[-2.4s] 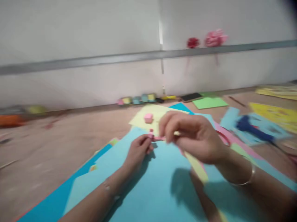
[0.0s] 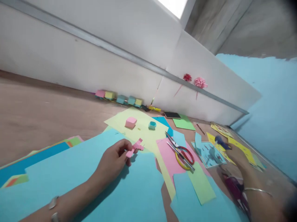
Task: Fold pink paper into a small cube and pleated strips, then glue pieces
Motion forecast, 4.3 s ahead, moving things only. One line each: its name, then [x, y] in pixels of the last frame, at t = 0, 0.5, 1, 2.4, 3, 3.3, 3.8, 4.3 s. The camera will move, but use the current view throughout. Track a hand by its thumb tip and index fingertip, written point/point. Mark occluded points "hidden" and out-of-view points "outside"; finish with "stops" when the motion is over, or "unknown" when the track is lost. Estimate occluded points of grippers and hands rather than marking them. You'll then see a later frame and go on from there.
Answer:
small pink folded paper piece: [135, 148] [134, 146] [136, 150] [136, 154] [135, 157] [135, 157] [136, 157] [159, 175]
blue hot glue gun: [223, 143] [194, 137] [166, 171] [163, 169] [167, 166] [167, 167] [167, 164] hidden
left hand: [132, 151]/[130, 152] [130, 151]/[130, 151] [126, 157]/[133, 154] [125, 162]/[133, 163] [128, 160]/[134, 165] [127, 159]/[134, 162] [127, 159]/[135, 161] [158, 174]/[150, 174]
right hand: [227, 148]/[222, 143] [173, 156]/[172, 151] [156, 178]/[156, 173] [156, 178]/[158, 178] [159, 175]/[159, 174] [158, 178]/[159, 178] [162, 172]/[164, 174] unknown

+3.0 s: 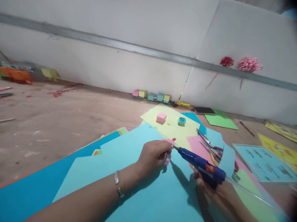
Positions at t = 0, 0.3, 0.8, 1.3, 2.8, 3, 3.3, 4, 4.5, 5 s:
small pink folded paper piece: [169, 151] [168, 151] [170, 151] [196, 174] [191, 173] [191, 173] [193, 178] [198, 176] [181, 156] [180, 152]
blue hot glue gun: [203, 166] [203, 167] [204, 165] hidden [213, 169] [221, 169] [217, 169] [212, 160] [213, 179] [209, 177]
left hand: [163, 153]/[169, 158] [161, 151]/[168, 155] [162, 152]/[169, 155] [194, 172]/[184, 170] [193, 176]/[192, 181] [188, 176]/[190, 182] [189, 179]/[193, 184] [187, 182]/[200, 186] [180, 160]/[181, 161] [174, 157]/[179, 160]
right hand: [196, 174]/[194, 173] [194, 177]/[194, 177] [198, 172]/[200, 175] unknown

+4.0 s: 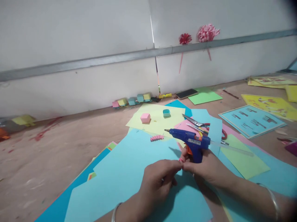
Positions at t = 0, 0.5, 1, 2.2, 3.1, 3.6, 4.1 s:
small pink folded paper piece: [182, 160] [165, 148] [163, 145] [163, 145] [165, 147] stops
blue hot glue gun: [191, 141] [194, 157] [192, 156] [194, 160] [192, 157] [194, 158] [193, 155]
left hand: [173, 169]/[184, 168] [164, 152]/[166, 152] [158, 151]/[164, 152] [157, 152]/[165, 151] [157, 154]/[168, 153] [159, 153]/[167, 154] [159, 154]/[168, 155]
right hand: [179, 164]/[182, 157] [190, 158]/[194, 160] [191, 160]/[195, 162] [195, 161]/[198, 164] [194, 161]/[198, 165] [194, 162]/[199, 166] [192, 157]/[199, 161]

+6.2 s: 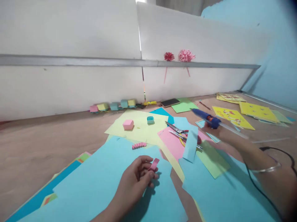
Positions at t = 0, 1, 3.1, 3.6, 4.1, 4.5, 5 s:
small pink folded paper piece: [155, 165] [155, 169] [149, 162] [150, 163] [145, 162] [145, 161] [145, 151]
blue hot glue gun: hidden [207, 130] hidden hidden [215, 122] [219, 129] [219, 129]
left hand: [157, 168]/[153, 162] [151, 177]/[155, 170] [147, 165]/[150, 162] [148, 165]/[151, 163] [145, 164]/[149, 159] [146, 163]/[147, 156] [144, 163]/[145, 151]

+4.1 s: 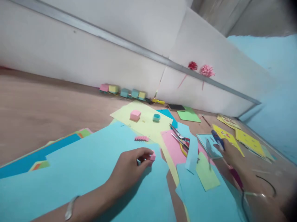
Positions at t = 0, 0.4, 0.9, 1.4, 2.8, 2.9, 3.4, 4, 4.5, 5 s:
small pink folded paper piece: [152, 157] [154, 156] [157, 146] [192, 128] [186, 133] [186, 134] [185, 134] hidden hidden hidden
blue hot glue gun: [218, 140] [219, 148] stops
small blue paper box: [156, 117] [156, 117] [156, 117] [156, 117] [173, 132] [174, 132] [173, 134] [175, 135] [174, 135] [172, 132]
left hand: [152, 158]/[155, 155] [156, 158]/[155, 151] [150, 158]/[153, 146] [153, 118]/[157, 114] [189, 135]/[185, 134] [190, 135]/[186, 133] [188, 137]/[185, 136] [186, 138]/[186, 142] [185, 139]/[185, 140] [178, 137]/[184, 139]
right hand: [217, 147]/[220, 147] [183, 156]/[179, 152] [161, 150]/[160, 154] [193, 129]/[191, 134] [190, 133]/[188, 141] [189, 133]/[187, 142] [189, 134]/[184, 140] [190, 134]/[187, 144] [190, 136]/[187, 145] [188, 139]/[186, 136]

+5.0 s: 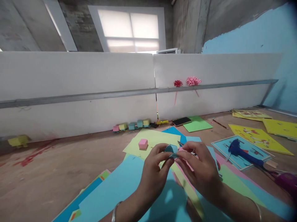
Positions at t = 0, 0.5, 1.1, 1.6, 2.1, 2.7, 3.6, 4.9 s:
small pink folded paper piece: hidden hidden hidden hidden hidden hidden [180, 159] [164, 203]
small blue paper box: [171, 152] [173, 154] [172, 153] [171, 154] [173, 154] [171, 152] [173, 156] [167, 193]
left hand: [174, 157]/[179, 157] [177, 162]/[181, 159] [174, 160]/[178, 157] [176, 160]/[180, 159] [175, 158]/[176, 158] [171, 155]/[177, 157] [177, 153]/[179, 161] [147, 163]/[149, 162]
right hand: [181, 156]/[177, 154] [183, 157]/[180, 161] [185, 156]/[181, 161] [185, 156]/[182, 160] [187, 155]/[184, 161] [184, 155]/[182, 159] [184, 153]/[178, 147] unknown

